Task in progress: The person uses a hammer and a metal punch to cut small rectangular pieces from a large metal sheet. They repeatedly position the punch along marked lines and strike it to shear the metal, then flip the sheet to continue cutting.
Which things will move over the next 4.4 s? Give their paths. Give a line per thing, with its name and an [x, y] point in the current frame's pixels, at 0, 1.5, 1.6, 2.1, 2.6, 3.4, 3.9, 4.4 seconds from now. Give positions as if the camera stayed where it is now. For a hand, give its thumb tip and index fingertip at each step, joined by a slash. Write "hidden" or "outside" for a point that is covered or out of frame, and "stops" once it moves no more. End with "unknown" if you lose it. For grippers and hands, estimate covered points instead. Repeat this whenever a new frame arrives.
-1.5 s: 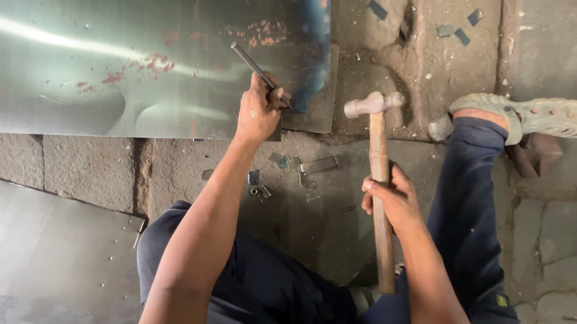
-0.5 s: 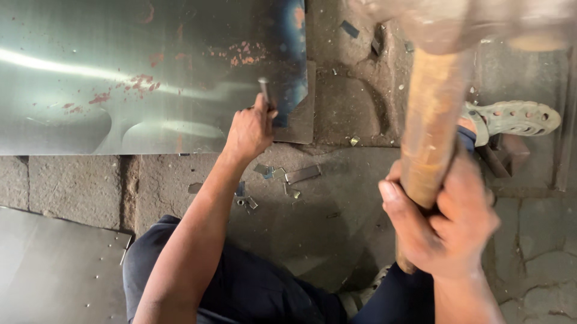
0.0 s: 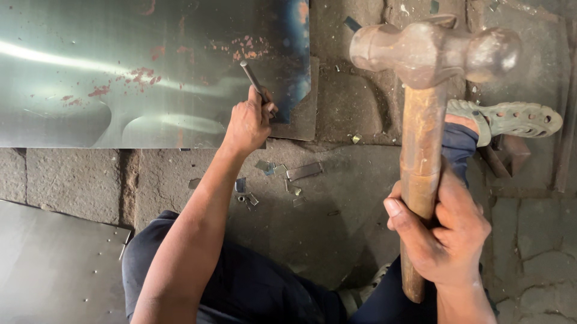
ball-peen hammer with wooden handle: [423, 140] [373, 149] [446, 126] [380, 143] [313, 262] [306, 273] stops
thin steel punch: [257, 86] [280, 102] [283, 107] [284, 113] [276, 95] [285, 102] [262, 83] [253, 72]
left hand: [265, 106]/[266, 96] [276, 114]/[273, 106] [278, 115]/[274, 108] [282, 117]/[278, 107] [277, 107]/[272, 102] [277, 112]/[276, 105] [268, 98]/[268, 92] [265, 89]/[262, 85]
right hand: [394, 197]/[410, 160] [373, 190]/[389, 159] [403, 188]/[429, 157] [361, 191]/[380, 168] [318, 283]/[306, 265] [337, 213]/[343, 205] [327, 171]/[332, 165] [281, 110]/[281, 108]

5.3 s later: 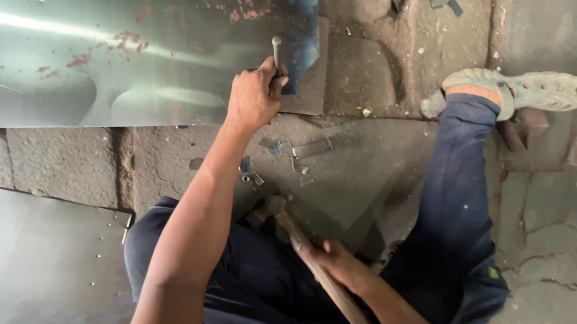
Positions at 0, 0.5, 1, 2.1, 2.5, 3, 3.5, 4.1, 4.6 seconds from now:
ball-peen hammer with wooden handle: [308, 252] [421, 137] [350, 212] [330, 228] [330, 228] [330, 228] [333, 148] [329, 150] [362, 209]
thin steel punch: [278, 65] [281, 78] [283, 67] [222, 32] [219, 35] [217, 41] [212, 43] [216, 31] [290, 71]
left hand: [280, 79]/[278, 74] [279, 86]/[273, 81] [285, 81]/[280, 76] [251, 39]/[248, 43] [246, 41]/[246, 44] [241, 44]/[241, 47] [237, 41]/[236, 46] [236, 55]/[240, 55] [282, 88]/[272, 81]
right hand: [308, 250]/[309, 251] [370, 185]/[396, 175] [341, 233]/[340, 227] [287, 81]/[285, 77] [284, 92]/[287, 89] [326, 174]/[346, 158] [318, 153]/[337, 114] [315, 133]/[321, 121] [349, 198]/[350, 187]

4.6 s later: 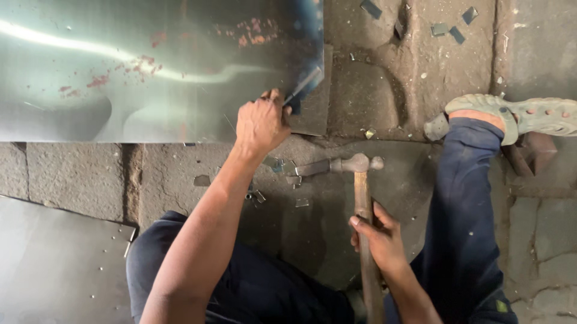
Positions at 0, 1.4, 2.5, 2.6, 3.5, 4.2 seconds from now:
ball-peen hammer with wooden handle: [365, 229] [307, 166] [324, 185] [322, 165] [304, 164] [296, 165]
thin steel punch: [296, 93] [258, 62] [253, 66] [231, 54] [252, 65] [219, 48]
large shiny metal sheet with rust spots: [155, 70] [119, 53] [126, 55] [128, 51] [120, 56] [125, 48]
left hand: [287, 108]/[278, 101] [254, 84]/[241, 76] [248, 86]/[240, 76] [239, 79]/[242, 83] [247, 82]/[241, 81] [236, 68]/[235, 70]
right hand: [352, 217]/[353, 207] [293, 162]/[310, 122] [313, 184]/[326, 145] [306, 159]/[321, 117] [291, 145]/[307, 108] [285, 146]/[304, 116]

